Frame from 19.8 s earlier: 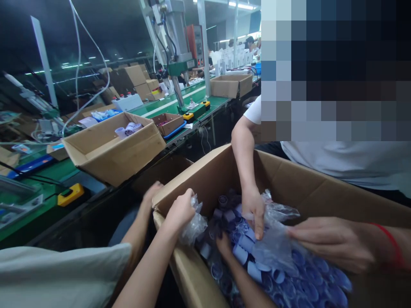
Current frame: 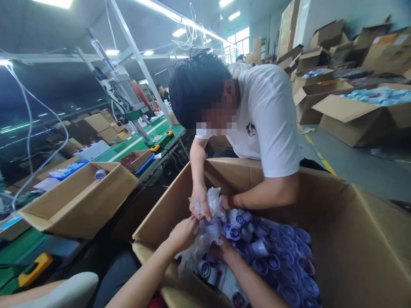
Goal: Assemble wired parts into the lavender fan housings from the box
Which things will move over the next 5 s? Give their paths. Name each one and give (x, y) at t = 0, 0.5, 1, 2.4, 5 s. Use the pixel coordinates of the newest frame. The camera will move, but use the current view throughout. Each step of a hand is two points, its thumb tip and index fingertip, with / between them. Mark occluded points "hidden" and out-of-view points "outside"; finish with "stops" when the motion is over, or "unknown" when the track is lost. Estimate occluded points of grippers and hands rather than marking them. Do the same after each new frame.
bunch of crumpled clear plastic bags: (191, 251) (192, 251) (191, 244) (192, 239) (193, 247)
left hand: (196, 232)/(201, 226) (196, 230)/(200, 232) (196, 223)/(199, 224) (194, 220)/(195, 225) (205, 232)/(201, 238)

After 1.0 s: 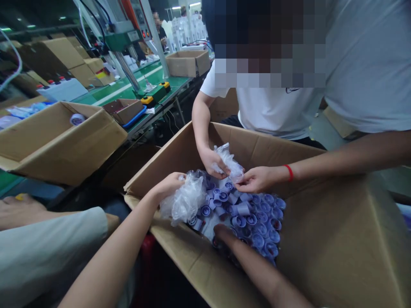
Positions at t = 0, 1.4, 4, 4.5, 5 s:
bunch of crumpled clear plastic bags: (184, 200) (185, 196) (186, 203) (179, 211) (183, 207)
left hand: (191, 183)/(193, 184) (189, 180)/(188, 184) (199, 192)/(194, 196) (184, 198)/(187, 198) (184, 194)/(188, 195)
right hand: (238, 178)/(236, 176) (250, 196)/(246, 190) unknown

